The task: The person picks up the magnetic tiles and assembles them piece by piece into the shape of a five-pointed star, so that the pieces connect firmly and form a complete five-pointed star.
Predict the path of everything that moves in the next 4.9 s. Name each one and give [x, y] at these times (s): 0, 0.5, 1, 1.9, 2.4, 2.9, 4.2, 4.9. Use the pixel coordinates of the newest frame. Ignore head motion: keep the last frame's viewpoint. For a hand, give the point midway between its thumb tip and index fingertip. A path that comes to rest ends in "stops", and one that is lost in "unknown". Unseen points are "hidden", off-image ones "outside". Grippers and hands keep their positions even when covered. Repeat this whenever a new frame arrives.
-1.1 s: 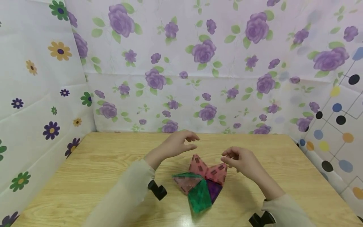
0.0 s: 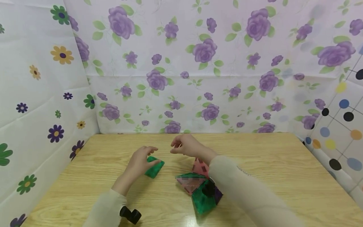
green diamond-shaped magnetic tile piece: [154, 166] [152, 166] [151, 166] [155, 160] [156, 153] [168, 155] [207, 183] [227, 193]
left hand: [158, 154] [150, 163] [149, 169] [152, 163] [155, 157] [164, 160] [194, 177] [211, 189]
right hand: [169, 149] [161, 161] [160, 163] [162, 154] [166, 146] [176, 148] [206, 168] [223, 178]

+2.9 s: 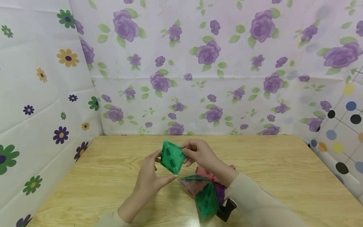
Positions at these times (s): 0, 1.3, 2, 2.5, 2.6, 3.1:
green diamond-shaped magnetic tile piece: [172, 158] [211, 186] [232, 196] [233, 200] [233, 200] hidden
left hand: [168, 161] [198, 179] [215, 192] stops
right hand: [179, 150] [210, 171] [227, 180] [229, 184] [229, 184] unknown

